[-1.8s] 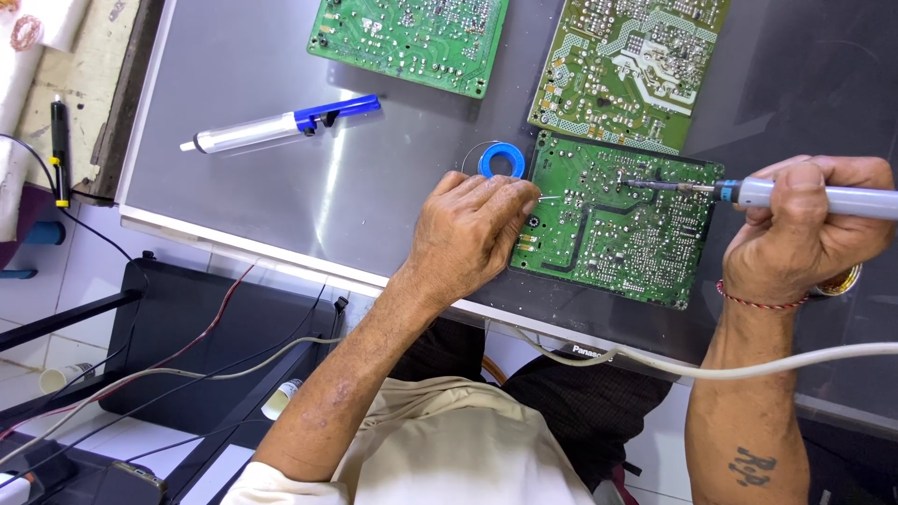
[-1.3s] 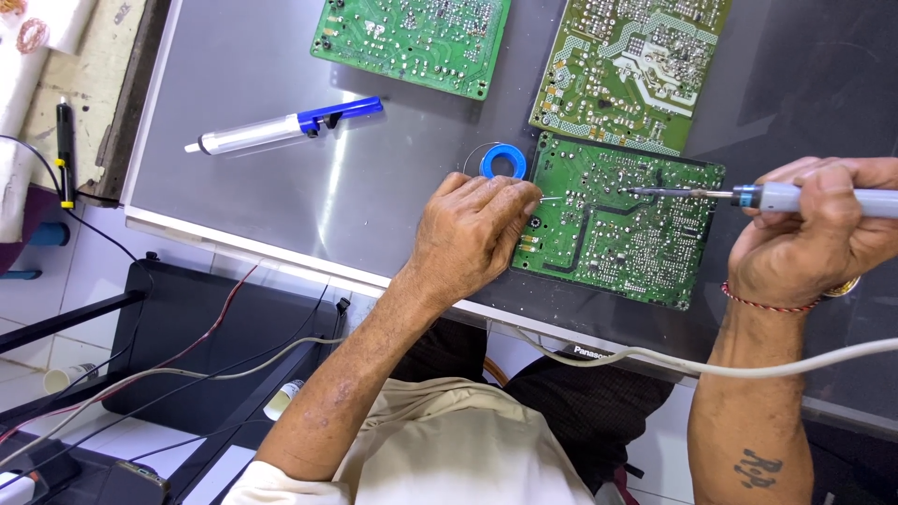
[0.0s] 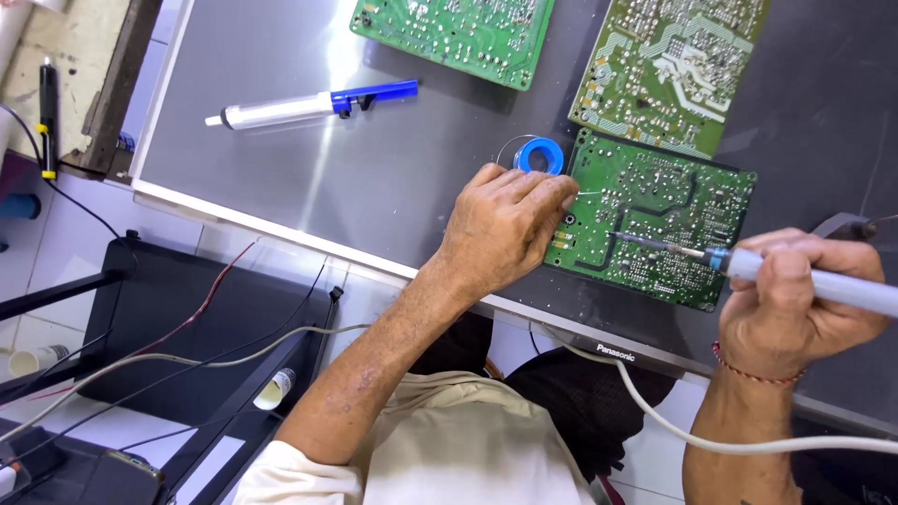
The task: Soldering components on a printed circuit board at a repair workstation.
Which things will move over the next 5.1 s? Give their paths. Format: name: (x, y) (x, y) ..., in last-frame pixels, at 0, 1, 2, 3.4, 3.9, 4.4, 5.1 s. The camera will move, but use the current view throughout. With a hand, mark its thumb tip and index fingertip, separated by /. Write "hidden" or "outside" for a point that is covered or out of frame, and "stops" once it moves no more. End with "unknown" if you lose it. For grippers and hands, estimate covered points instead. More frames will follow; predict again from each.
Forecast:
grey-blue soldering iron: (749, 265) (770, 225) (769, 206) (769, 206) (773, 207) (807, 230) (795, 221)
right hand: (789, 248)/(788, 263) (811, 209)/(802, 232) (813, 188)/(807, 207) (813, 186)/(805, 206) (818, 190)/(807, 209) (862, 219)/(857, 232) (845, 210)/(827, 226)

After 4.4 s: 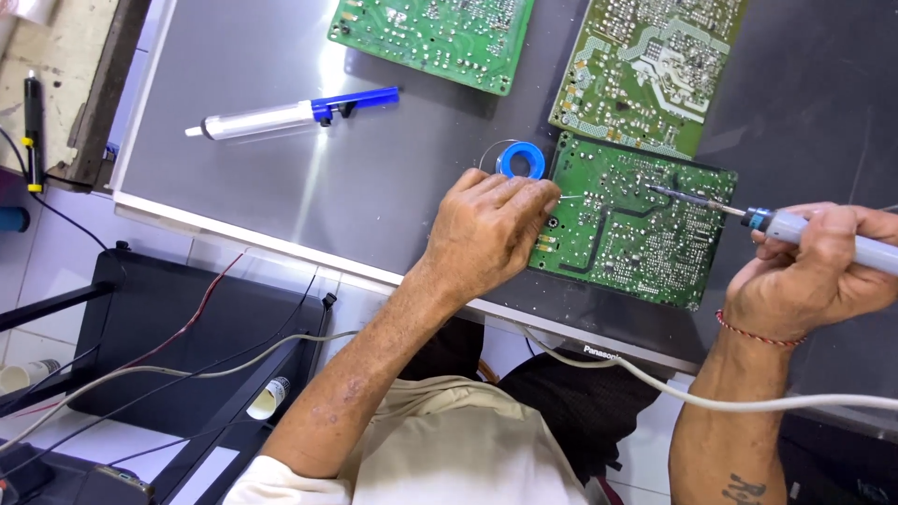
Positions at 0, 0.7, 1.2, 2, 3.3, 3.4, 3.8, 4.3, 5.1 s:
right hand: (835, 213)/(830, 227) (818, 205)/(803, 222) (816, 207)/(808, 230) (820, 205)/(808, 221) (826, 205)/(812, 223) (828, 205)/(813, 222) (804, 210)/(802, 227) (826, 202)/(813, 221) (816, 198)/(803, 217)

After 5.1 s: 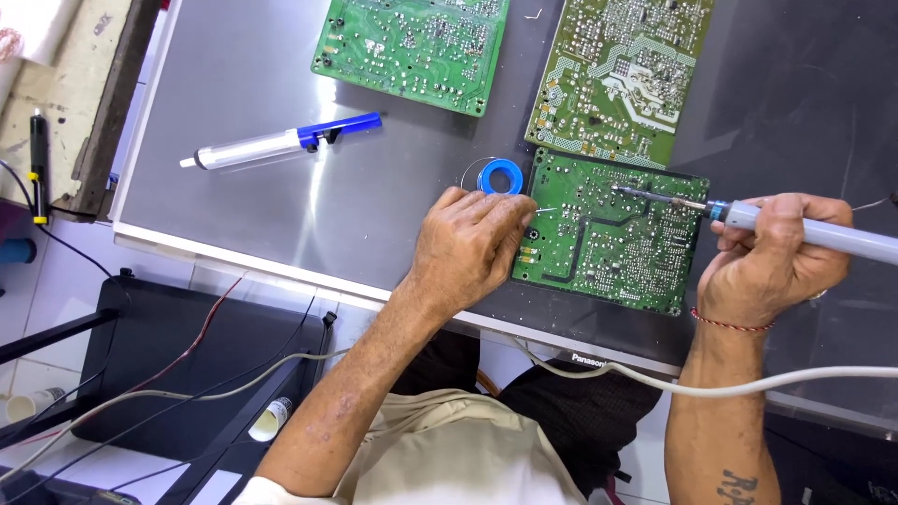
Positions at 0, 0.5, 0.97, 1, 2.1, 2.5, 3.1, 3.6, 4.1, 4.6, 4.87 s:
grey-blue soldering iron: (744, 215) (742, 215) (738, 216) (737, 214) (746, 216) (804, 214) (763, 212) (750, 214) stops
thin silver solder wire: (540, 210) (541, 211) (541, 212) (540, 211) (540, 210) (539, 211) (581, 156) (570, 174) stops
left hand: (524, 216)/(531, 210) (524, 216)/(531, 210) (524, 216)/(531, 211) (524, 216)/(531, 210) (523, 215)/(530, 210) (525, 216)/(533, 209) (564, 165)/(570, 162) (551, 180)/(561, 179) (548, 180)/(560, 177) (549, 178)/(558, 179) (555, 175)/(564, 172)
right hand: (784, 199)/(775, 218) (782, 200)/(773, 218) (782, 197)/(772, 212) (781, 196)/(772, 211) (791, 201)/(778, 214) (868, 203)/(829, 216) (811, 194)/(797, 213) (794, 195)/(784, 216) (786, 197)/(777, 216) (796, 196)/(786, 216) (788, 193)/(781, 210)

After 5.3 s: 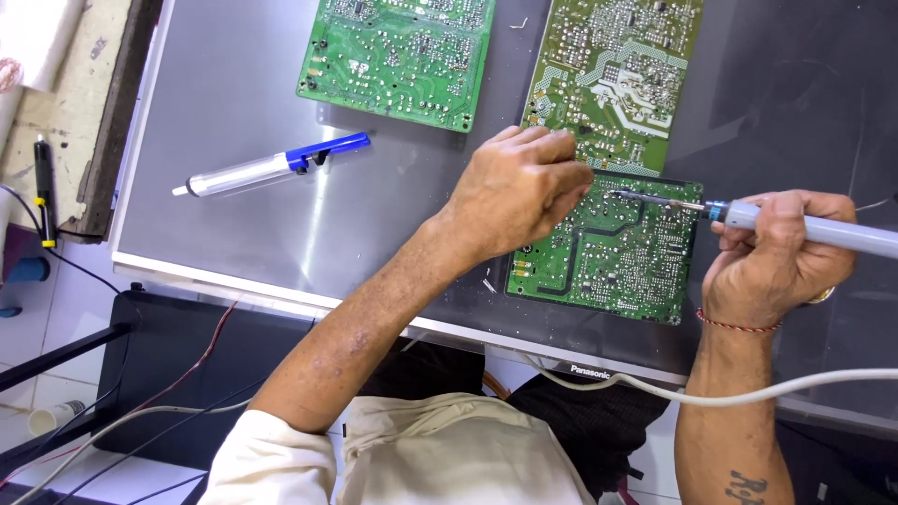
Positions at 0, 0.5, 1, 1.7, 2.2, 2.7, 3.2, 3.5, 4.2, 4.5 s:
grey-blue soldering iron: (744, 215) (742, 217) (742, 217) (739, 220) (731, 227) stops
right hand: (781, 199)/(776, 215) (781, 200)/(776, 216) (785, 200)/(774, 218) (778, 204)/(775, 217) (769, 215)/(776, 231) (773, 213)/(780, 230) (766, 212)/(774, 229) (766, 213)/(771, 226) (767, 212)/(775, 231) (768, 213)/(777, 233)

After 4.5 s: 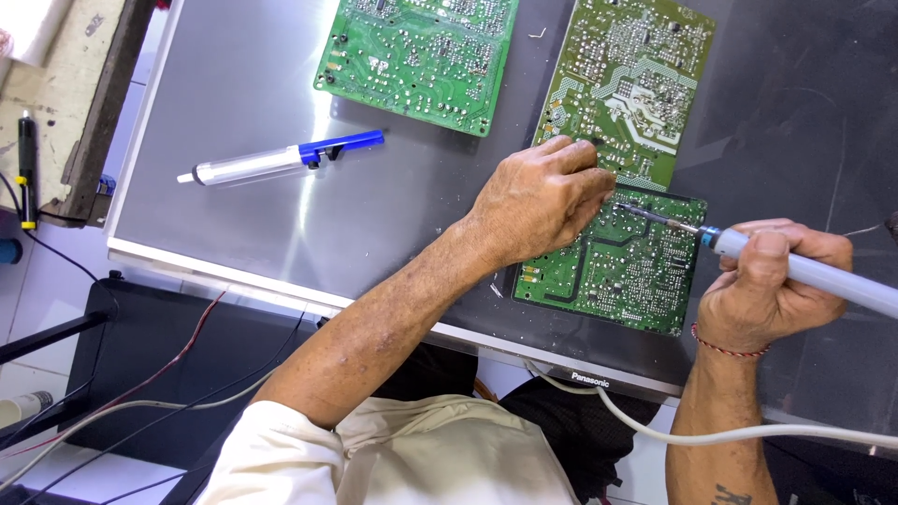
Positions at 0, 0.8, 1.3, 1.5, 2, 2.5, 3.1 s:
grey-blue soldering iron: (732, 244) (736, 245) (741, 241) (745, 237) (743, 236) (746, 238) (750, 238)
right hand: (772, 233)/(779, 252) (776, 234)/(779, 251) (781, 229)/(778, 248) (787, 223)/(779, 240) (783, 223)/(776, 239) (787, 224)/(779, 243) (793, 225)/(785, 242)

